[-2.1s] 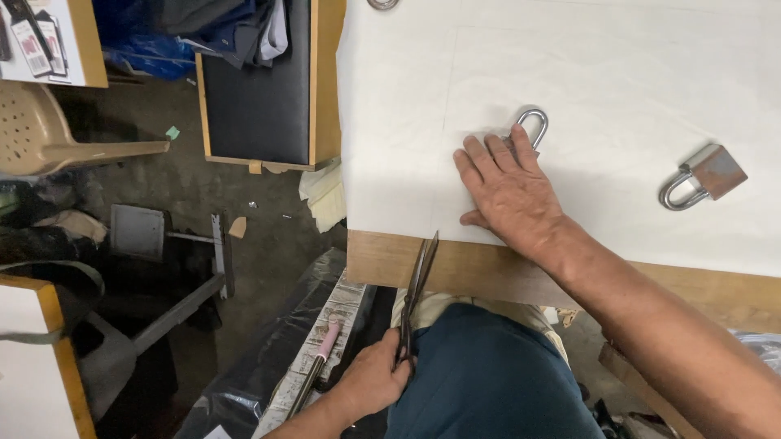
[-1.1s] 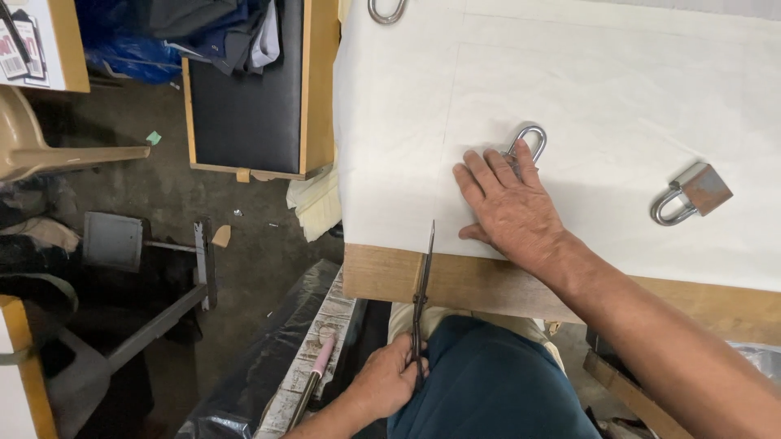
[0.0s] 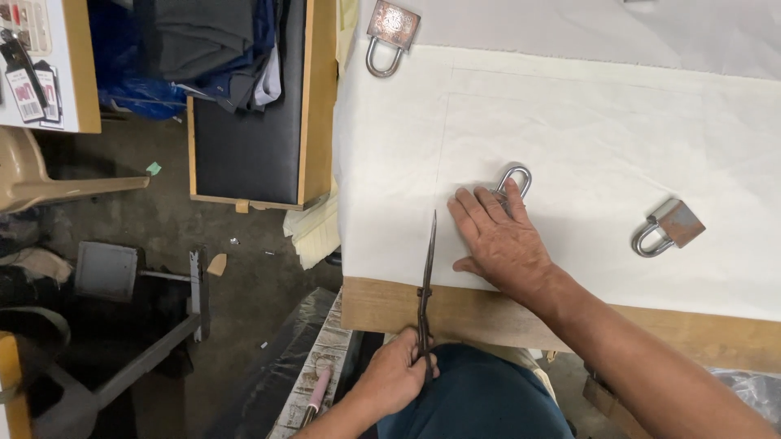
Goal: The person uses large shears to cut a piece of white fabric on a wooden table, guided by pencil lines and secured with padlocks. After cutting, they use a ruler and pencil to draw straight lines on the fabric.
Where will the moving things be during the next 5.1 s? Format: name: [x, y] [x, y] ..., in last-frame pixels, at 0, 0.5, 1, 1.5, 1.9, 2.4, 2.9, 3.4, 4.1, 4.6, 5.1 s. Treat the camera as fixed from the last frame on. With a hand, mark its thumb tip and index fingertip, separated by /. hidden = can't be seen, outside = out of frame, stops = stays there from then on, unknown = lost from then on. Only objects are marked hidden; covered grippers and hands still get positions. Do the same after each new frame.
large metal shears with black handles: [425, 291] [427, 270] [431, 247] [437, 219] [436, 199] [439, 171] [443, 142] [444, 149] [383, 45] [384, 23] [399, 17]
left hand: [428, 355]/[434, 349] [431, 331]/[436, 330] [435, 307]/[441, 309] [439, 280]/[444, 280] [439, 259]/[444, 260] [434, 234]/[447, 235] [441, 204]/[452, 206] [440, 211]/[455, 209] [316, 65]/[307, 79] [309, 10]/[301, 17] outside/[321, 12]
right hand: [456, 264]/[453, 200] [457, 265]/[456, 204] [460, 264]/[456, 202] [462, 260]/[456, 198] [461, 260]/[456, 199] [451, 256]/[458, 198] [460, 254]/[458, 197] [461, 159]/[480, 94] [459, 157]/[476, 90] [462, 151]/[481, 85] [462, 152]/[482, 85]

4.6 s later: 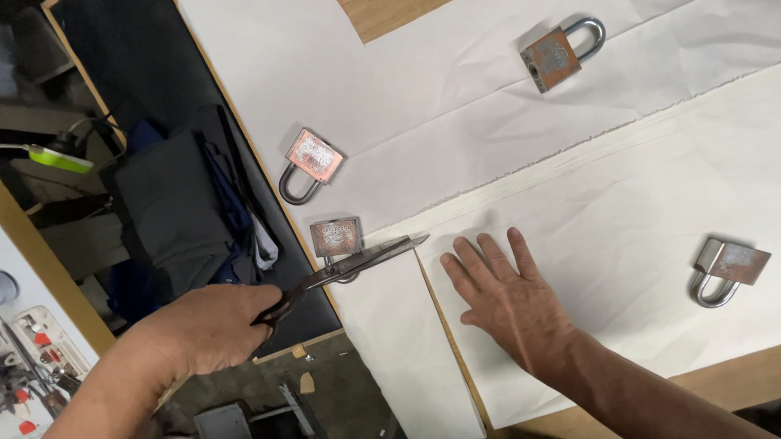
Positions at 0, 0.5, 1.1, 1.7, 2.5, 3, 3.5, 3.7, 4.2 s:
large metal shears with black handles: [330, 273] [340, 274] [338, 272] [368, 258] [398, 249] [436, 238] [454, 227] [472, 220] [505, 206]
left hand: [262, 325]/[258, 337] [267, 324]/[272, 344] [277, 323]/[264, 325] [301, 312]/[301, 318] [354, 304]/[356, 273] [387, 291]/[382, 294] [409, 283]/[408, 282] [426, 273]/[423, 273] [461, 260]/[459, 258]
right hand: [463, 315]/[447, 255] [465, 316]/[448, 255] [466, 317]/[450, 254] [467, 316]/[457, 252] [469, 315]/[459, 254] [497, 308]/[461, 259] [483, 307]/[457, 265] stops

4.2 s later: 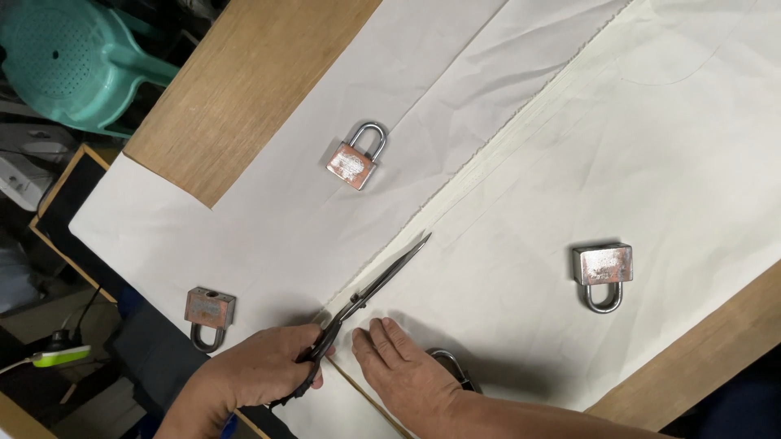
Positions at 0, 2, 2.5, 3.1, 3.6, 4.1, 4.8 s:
large metal shears with black handles: [358, 301] [432, 230] [449, 215] [483, 185] [517, 155] [541, 133] [557, 128]
left hand: [319, 373]/[328, 366] [387, 288]/[402, 293] [416, 288]/[418, 278] [448, 243]/[455, 248] [485, 210]/[485, 220] [514, 192]/[511, 198] [522, 185]/[527, 197]

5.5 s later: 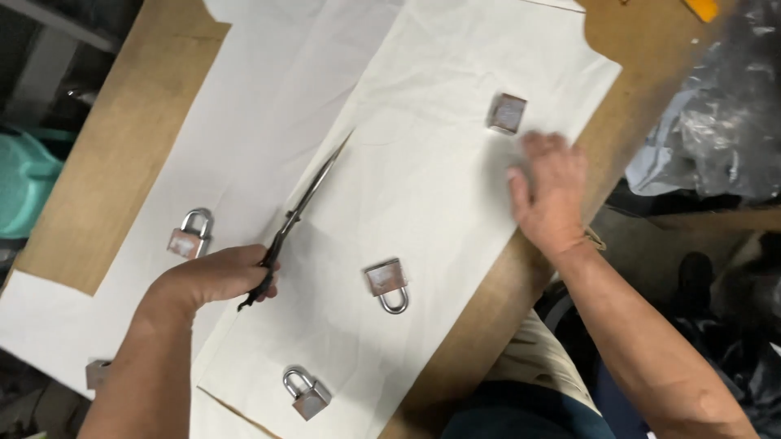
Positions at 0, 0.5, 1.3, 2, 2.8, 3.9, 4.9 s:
large metal shears with black handles: [292, 218] [278, 203] [273, 139] [287, 92] [313, 54] [296, 86] [279, 142]
left hand: [277, 283]/[268, 284] [250, 261]/[251, 267] [198, 146]/[212, 145] [200, 78]/[223, 79] outside/[239, 29] [173, 68]/[225, 64] [196, 147]/[219, 143]
right hand: [509, 171]/[520, 136] [385, 210]/[366, 163] [383, 206]/[367, 153] [387, 192]/[373, 143] [398, 177]/[379, 141] [397, 187]/[376, 143] [388, 194]/[378, 146]

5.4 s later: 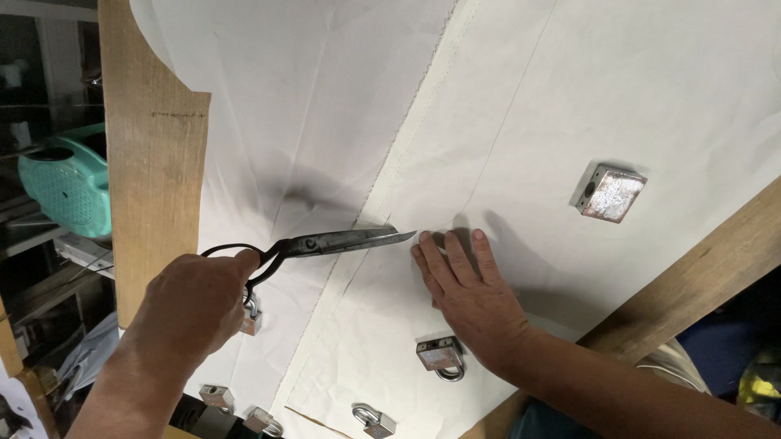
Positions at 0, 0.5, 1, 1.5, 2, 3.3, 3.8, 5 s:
large metal shears with black handles: [306, 245] [312, 247] [317, 249] [324, 255] [334, 263] [359, 278] [373, 282] [406, 288]
left hand: [244, 327]/[241, 278] [245, 320]/[247, 285] [240, 297]/[253, 284] [255, 302]/[260, 295] [274, 314]/[272, 310] [309, 339]/[313, 336] [329, 348]/[334, 346] [386, 359]/[389, 361]
right hand: [432, 298]/[415, 248] [432, 297]/[415, 247] [432, 296]/[415, 247] [433, 297]/[414, 248] [431, 297]/[412, 249] [469, 278]/[463, 226] [470, 279]/[463, 227] [468, 272]/[460, 226]

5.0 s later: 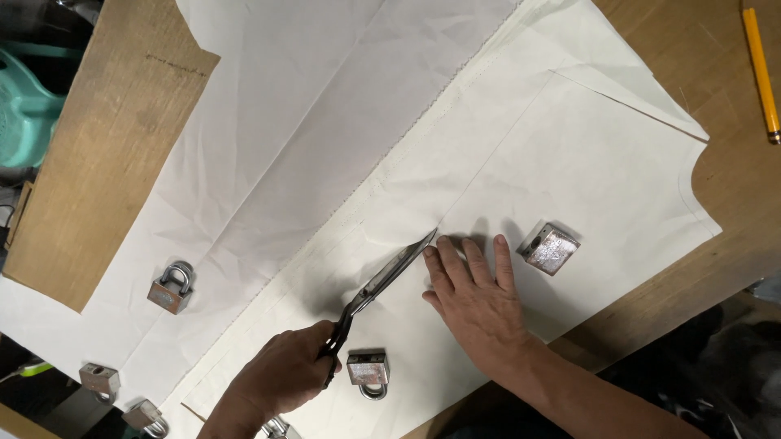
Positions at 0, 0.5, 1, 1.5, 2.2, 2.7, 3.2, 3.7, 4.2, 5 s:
large metal shears with black handles: [364, 296] [375, 293] [391, 280] [403, 272] [421, 252] [434, 234] [449, 215] [471, 189] [497, 164] [483, 234]
left hand: [328, 361]/[330, 363] [348, 356]/[347, 361] [361, 342]/[371, 337] [371, 336]/[391, 320] [392, 317]/[411, 304] [403, 298]/[422, 287] [421, 281]/[435, 272] [444, 258]/[458, 251] [476, 239]/[480, 233] [462, 317]/[474, 308]
right hand: [425, 293]/[429, 250] [493, 210]/[517, 163] [492, 207]/[520, 159] [494, 205]/[524, 156] [532, 160]/[576, 91] [542, 146]/[588, 80] [542, 146]/[595, 70] [543, 148]/[597, 71] [546, 147]/[602, 69] [625, 57]/[608, 13]

